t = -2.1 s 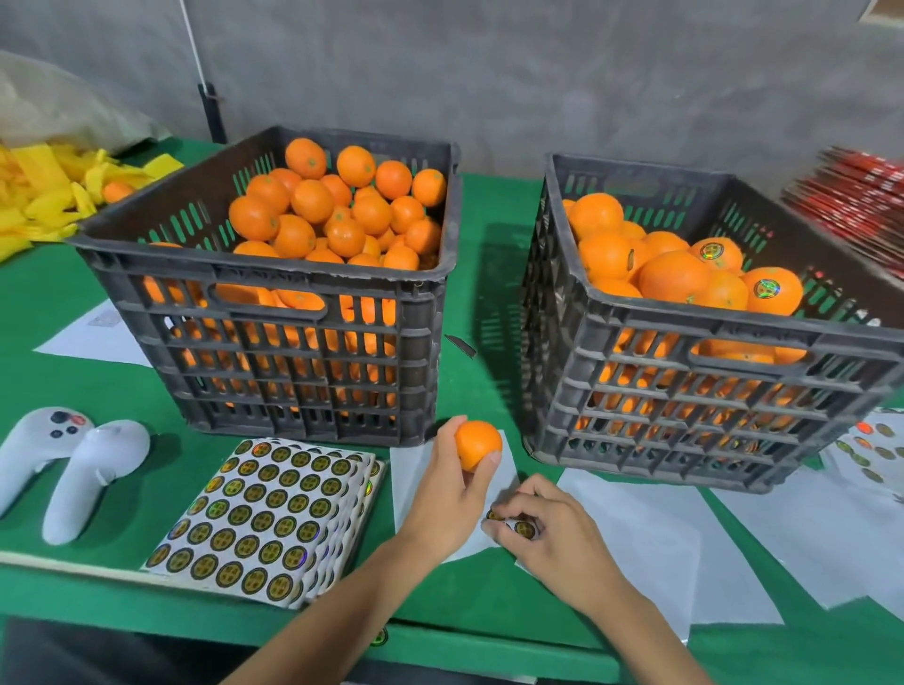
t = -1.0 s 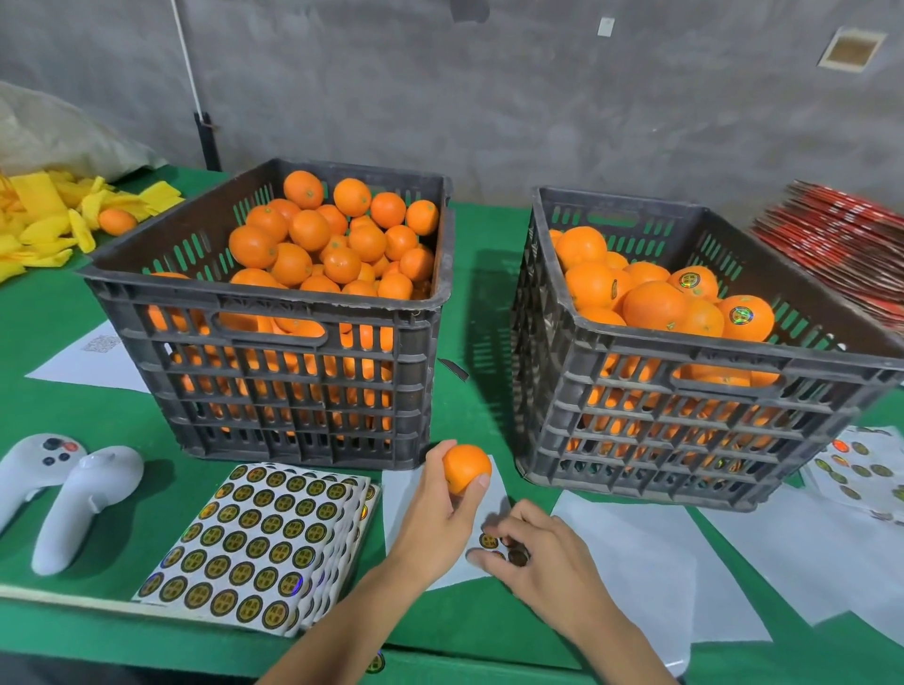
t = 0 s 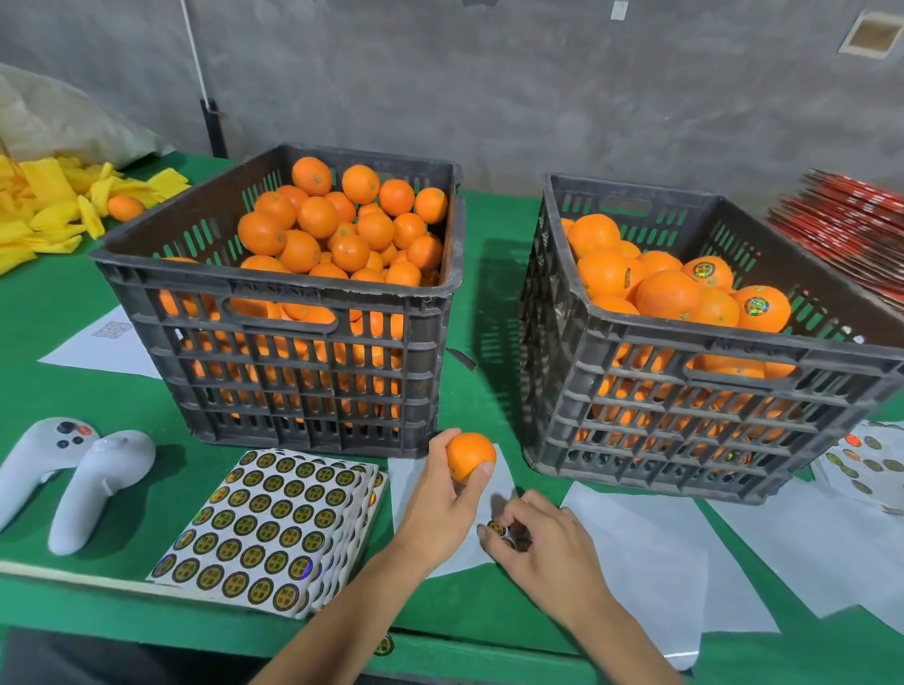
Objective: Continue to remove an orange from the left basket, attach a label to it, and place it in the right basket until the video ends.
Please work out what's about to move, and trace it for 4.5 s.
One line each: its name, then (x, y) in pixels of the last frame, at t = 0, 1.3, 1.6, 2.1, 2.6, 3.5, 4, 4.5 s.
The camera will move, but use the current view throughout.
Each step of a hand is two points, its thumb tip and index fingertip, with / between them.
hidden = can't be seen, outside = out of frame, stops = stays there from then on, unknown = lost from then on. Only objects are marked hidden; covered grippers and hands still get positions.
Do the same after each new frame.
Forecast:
orange: (470, 456) (469, 457) (461, 454) (463, 454) (461, 454) (518, 357) (600, 233) hidden
left hand: (491, 465)/(463, 430) (484, 464)/(461, 432) (476, 456)/(455, 430) (479, 457)/(459, 431) (475, 454)/(457, 430) (547, 357)/(528, 333) (611, 219)/(592, 225) (674, 138)/(694, 151)
right hand: (482, 531)/(506, 535) (492, 526)/(494, 515) (491, 523)/(485, 507) (490, 524)/(494, 524) (491, 528)/(490, 522) (554, 364)/(586, 319) (657, 223)/(649, 203) (758, 214)/(729, 182)

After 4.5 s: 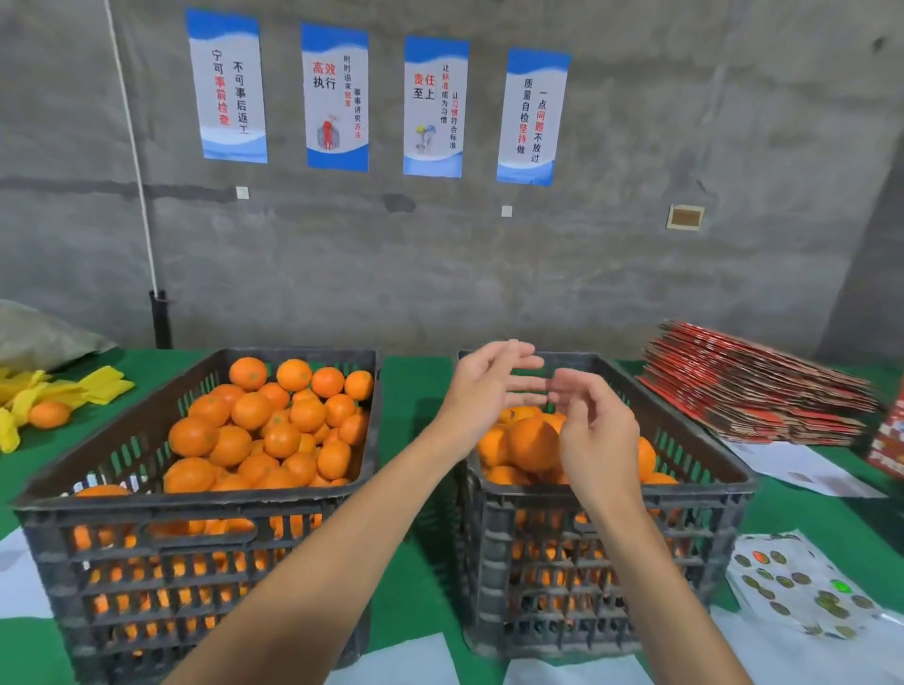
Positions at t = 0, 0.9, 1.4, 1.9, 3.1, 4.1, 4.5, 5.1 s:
orange: hidden hidden hidden (284, 466) (433, 647) (418, 643) (398, 567) (515, 393)
left hand: (516, 349)/(532, 355) (313, 474)/(313, 458) unknown
right hand: (581, 399)/(557, 379) (491, 426)/(478, 393) (487, 416)/(478, 396) (477, 418)/(472, 405) outside (462, 638)/(459, 638) (406, 591)/(420, 540) (510, 414)/(535, 360)

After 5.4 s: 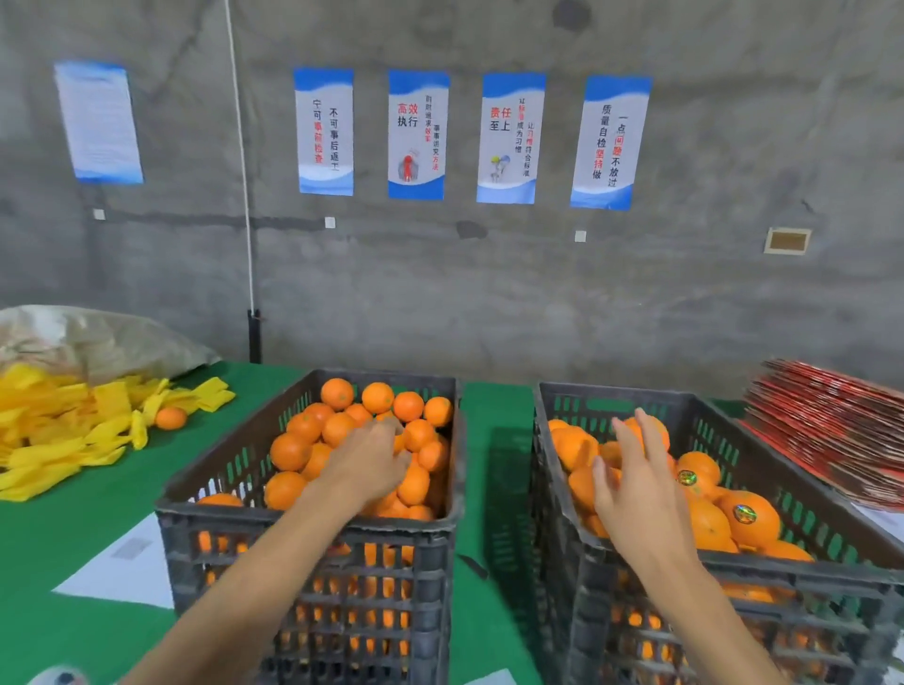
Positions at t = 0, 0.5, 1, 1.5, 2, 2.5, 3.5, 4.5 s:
orange: hidden hidden (329, 427) (481, 473) outside outside outside (499, 619)
left hand: (408, 453)/(399, 427) (306, 465)/(312, 425) (334, 456)/(318, 405) (512, 501)/(487, 431) outside/(527, 626) outside/(504, 664) outside/(496, 658) (517, 638)/(497, 572)
right hand: (598, 459)/(615, 425) (409, 436)/(425, 389) (395, 438)/(410, 402) (488, 466)/(497, 437) (534, 677)/(527, 647) outside outside (530, 596)/(517, 594)

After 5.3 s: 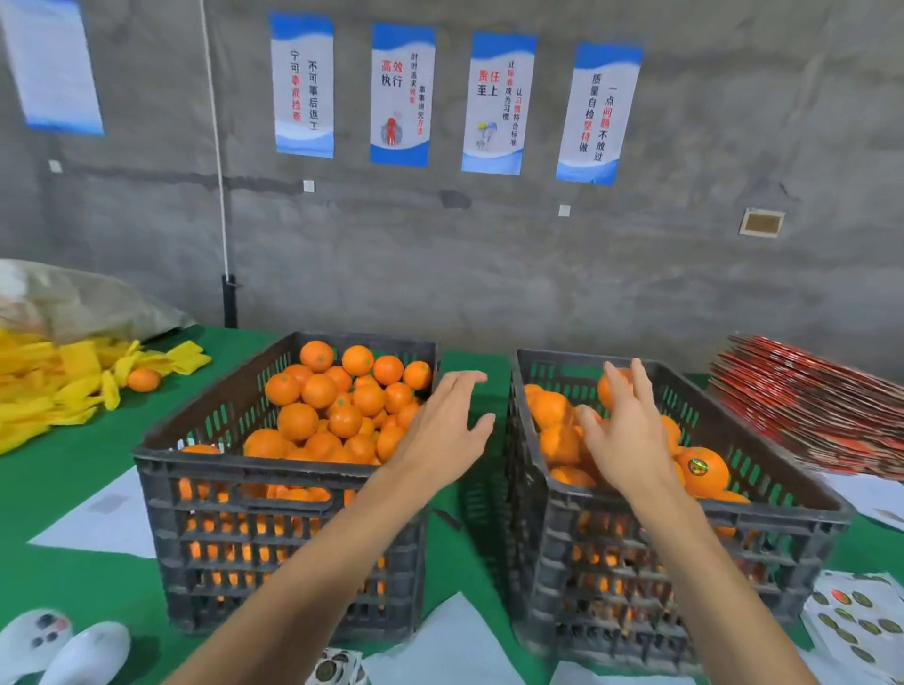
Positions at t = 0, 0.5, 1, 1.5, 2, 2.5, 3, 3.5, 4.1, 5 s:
orange: (617, 387) (594, 397) hidden hidden hidden hidden hidden hidden hidden hidden
orange: hidden hidden hidden (473, 467) (477, 590) (471, 627) (472, 632) (463, 537) (549, 403) (578, 398)
left hand: (492, 414)/(483, 373) (245, 461)/(218, 451) (263, 422)/(291, 400) (484, 450)/(490, 412) (496, 590)/(478, 559) (488, 630)/(465, 587) (490, 635)/(469, 589) (467, 520)/(455, 504) (529, 404)/(518, 385) unknown
right hand: (586, 407)/(611, 363) (423, 404)/(427, 374) (404, 411)/(405, 381) (456, 492)/(492, 438) (480, 632)/(491, 573) outside (524, 674)/outside (494, 544)/(483, 524) (532, 429)/(568, 380) (513, 412)/(525, 380)

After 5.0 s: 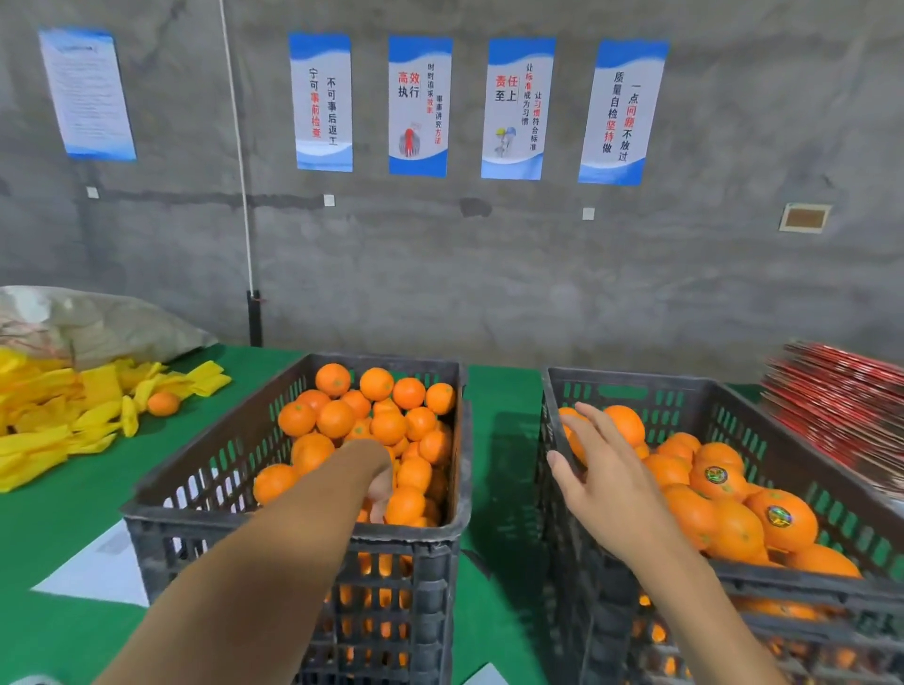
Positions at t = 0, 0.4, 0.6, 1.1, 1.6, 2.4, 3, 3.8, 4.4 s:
orange: hidden hidden (385, 480) (486, 496) outside outside outside outside outside
nearly empty white label backing sheet: (486, 677) (486, 677) (486, 677) (486, 677) outside outside outside stops
right hand: (552, 453)/(564, 413) (559, 449)/(567, 416) (568, 445)/(569, 419) (525, 556)/(525, 498) outside outside outside outside outside

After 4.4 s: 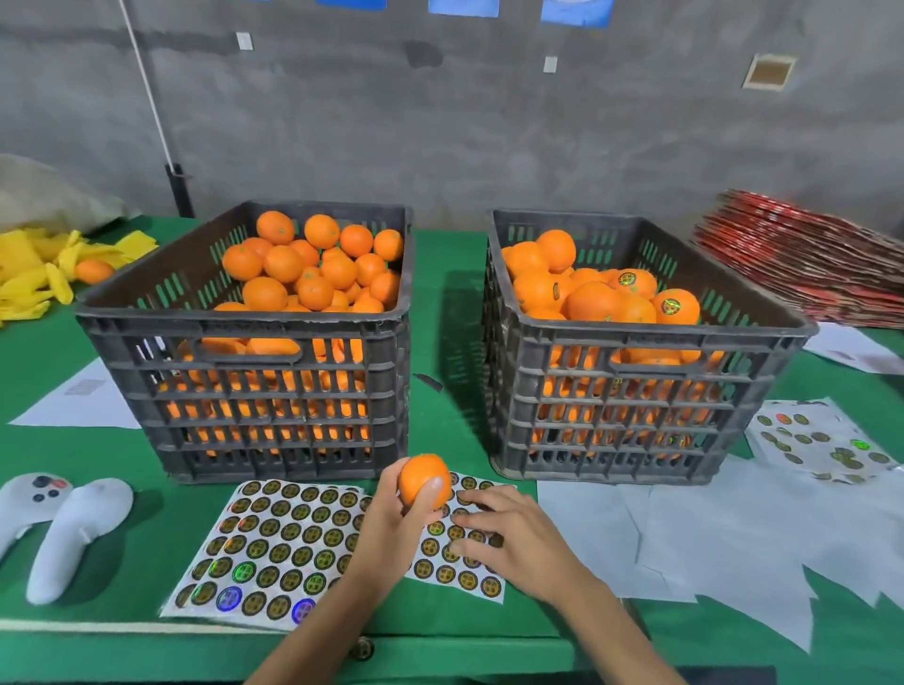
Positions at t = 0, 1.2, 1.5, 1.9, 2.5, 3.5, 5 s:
orange: (424, 482) (423, 487) (432, 461) (466, 312) (611, 247) (589, 259) (589, 259)
orange: hidden hidden hidden hidden (380, 273) (447, 244) (431, 462)
left hand: (443, 480)/(422, 458) (434, 479)/(414, 457) (437, 452)/(431, 436) (472, 290)/(465, 293) (370, 277)/(381, 265) (465, 268)/(444, 206) (446, 466)/(417, 440)
right hand: (451, 542)/(449, 516) (460, 502)/(454, 508) (459, 444)/(451, 447) (446, 352)/(490, 271) (565, 254)/(567, 233) (483, 277)/(481, 234) (476, 476)/(470, 484)

